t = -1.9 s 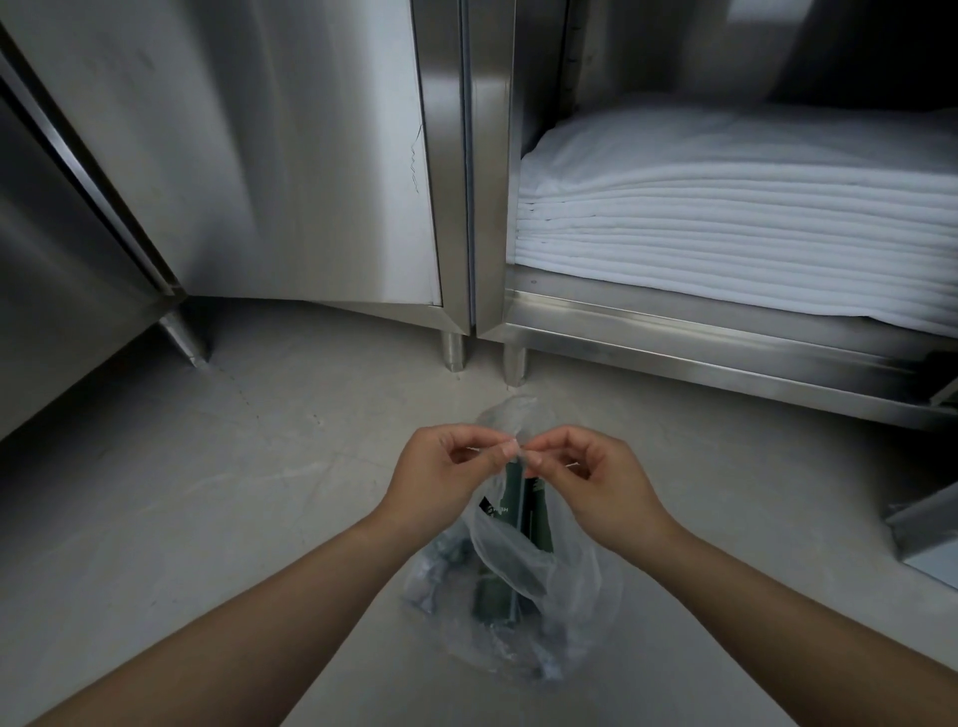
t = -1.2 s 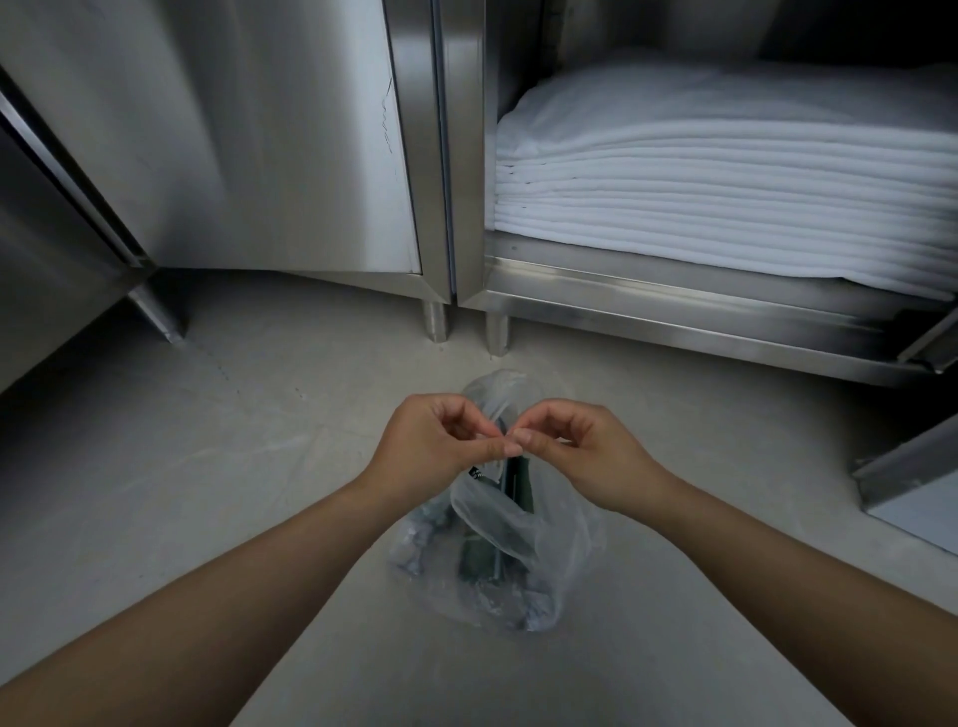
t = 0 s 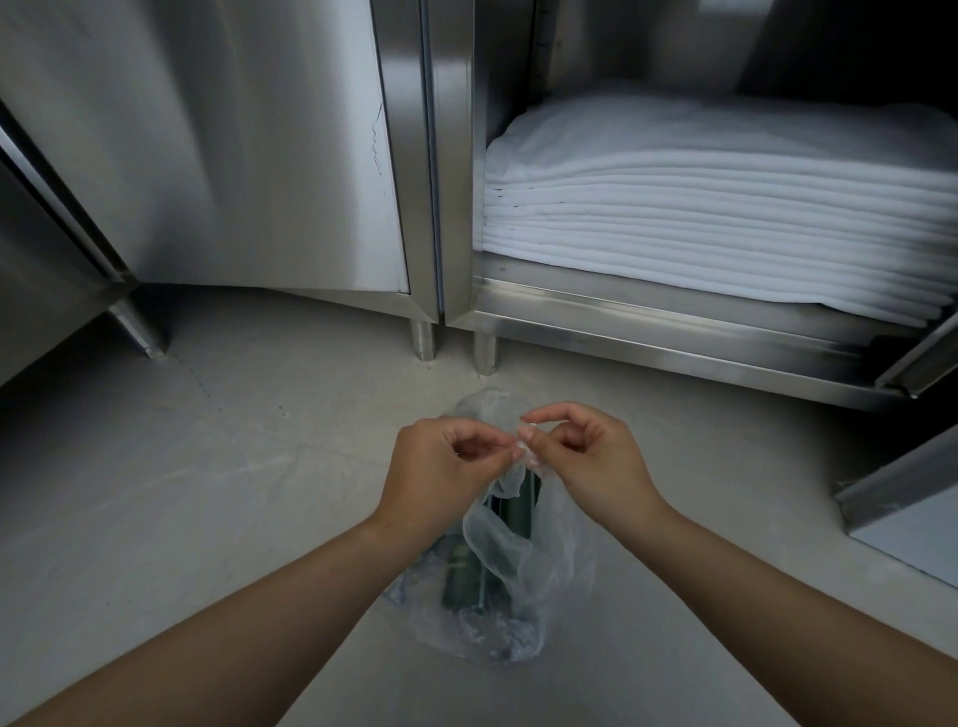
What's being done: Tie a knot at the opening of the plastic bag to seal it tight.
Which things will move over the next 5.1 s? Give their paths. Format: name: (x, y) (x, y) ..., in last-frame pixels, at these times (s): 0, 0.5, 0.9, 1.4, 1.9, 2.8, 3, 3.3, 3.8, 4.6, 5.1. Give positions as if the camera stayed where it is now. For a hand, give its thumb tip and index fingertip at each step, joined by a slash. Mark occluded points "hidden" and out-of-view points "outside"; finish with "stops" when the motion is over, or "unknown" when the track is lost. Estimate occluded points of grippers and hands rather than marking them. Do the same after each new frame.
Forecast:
left hand: (524, 451)/(520, 440) (511, 447)/(506, 441) (512, 451)/(502, 438) (513, 449)/(511, 440) (527, 458)/(515, 441) (508, 451)/(515, 441) (512, 444)/(517, 434) (511, 450)/(513, 439) (516, 465)/(505, 460) (486, 455)/(491, 446) (494, 474)/(490, 474)
right hand: (518, 429)/(519, 419) (517, 456)/(502, 431) (513, 448)/(506, 447) (517, 445)/(517, 429) (519, 448)/(519, 429) (509, 449)/(510, 436) (513, 441)/(514, 436) (515, 442)/(517, 438) (524, 457)/(530, 460) (544, 465)/(544, 459) (544, 472)/(547, 478)

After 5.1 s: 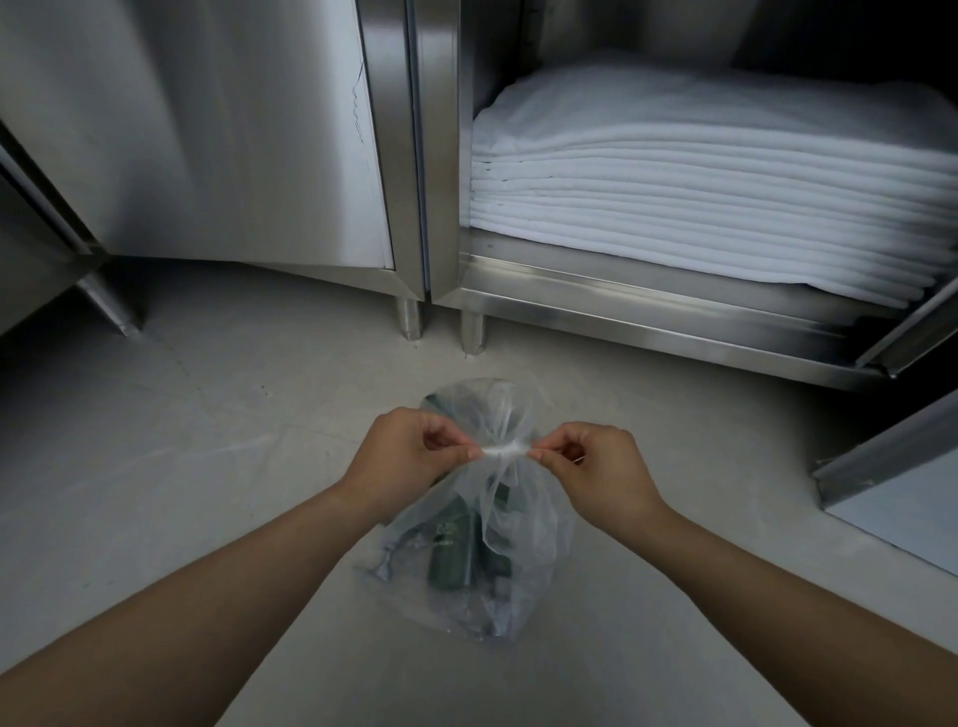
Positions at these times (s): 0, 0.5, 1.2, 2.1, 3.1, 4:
clear plastic bag of green tubes: (473, 522) (468, 522) (468, 525) (509, 560) stops
left hand: (480, 452)/(475, 451) (435, 459)/(441, 451) (478, 467)/(476, 458) (439, 504)/(442, 502) (497, 517)/(493, 520) (482, 474)/(484, 474)
right hand: (530, 450)/(532, 455) (563, 463)/(557, 449) (520, 459)/(520, 459) (590, 488)/(585, 486) (554, 531)/(557, 532) (550, 473)/(549, 485)

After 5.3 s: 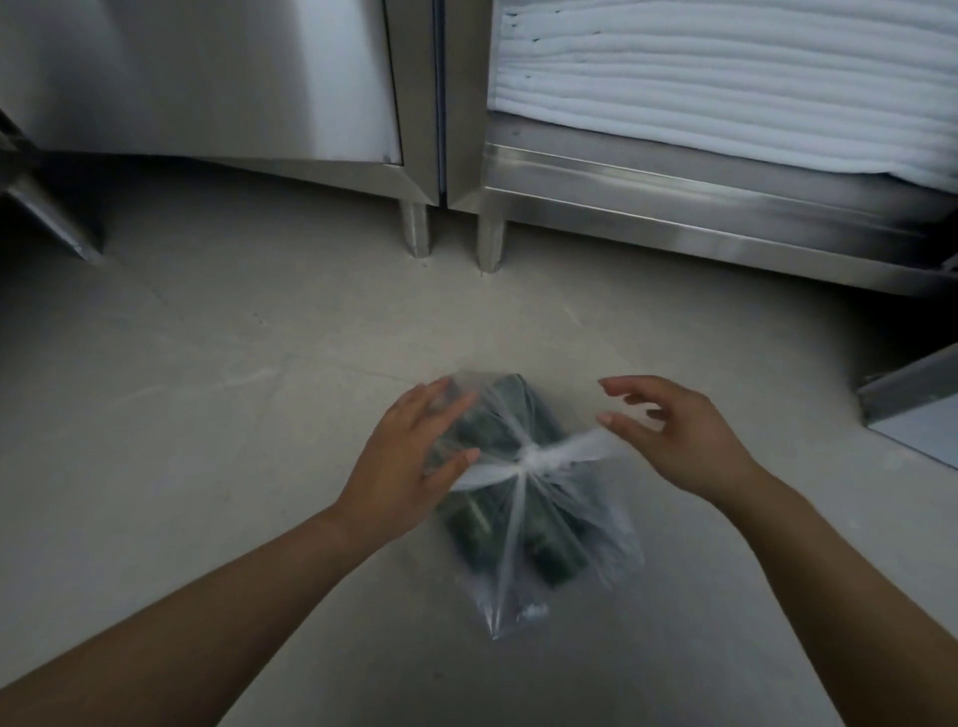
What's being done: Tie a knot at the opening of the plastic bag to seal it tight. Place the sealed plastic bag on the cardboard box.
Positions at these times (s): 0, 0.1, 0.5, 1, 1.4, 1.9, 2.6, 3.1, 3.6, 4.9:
clear plastic bag of green tubes: (521, 502) (521, 502) (498, 494) (496, 501) (498, 494) hidden hidden hidden hidden hidden
left hand: (481, 451)/(473, 391) (483, 454)/(480, 396) (452, 463)/(450, 410) (441, 460)/(443, 405) (411, 448)/(419, 393) unknown
right hand: (598, 415)/(596, 387) (536, 447)/(535, 401) (461, 500)/(466, 422) (469, 473)/(464, 445) (477, 428)/(478, 390) unknown

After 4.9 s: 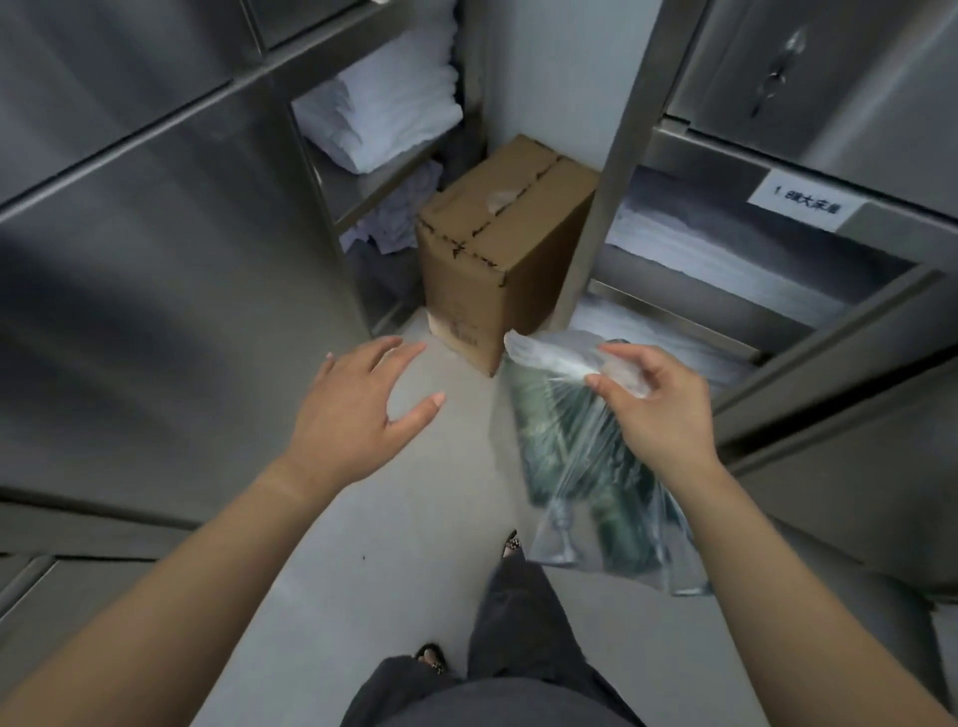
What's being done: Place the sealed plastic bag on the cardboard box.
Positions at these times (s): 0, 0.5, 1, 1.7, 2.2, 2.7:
clear plastic bag of green tubes: (591, 462) (557, 265) (467, 140) (516, 65) (561, 68) (560, 136)
left hand: (441, 392)/(423, 345) (446, 226)/(423, 204) (391, 88)/(383, 84) (464, 29)/(459, 27) (525, 52)/(523, 55) (526, 131)/(522, 129)
right hand: (587, 372)/(594, 344) (538, 201)/(540, 181) (464, 85)/(469, 69) (523, 21)/(529, 12) (578, 36)/(586, 31) (567, 115)/(572, 110)

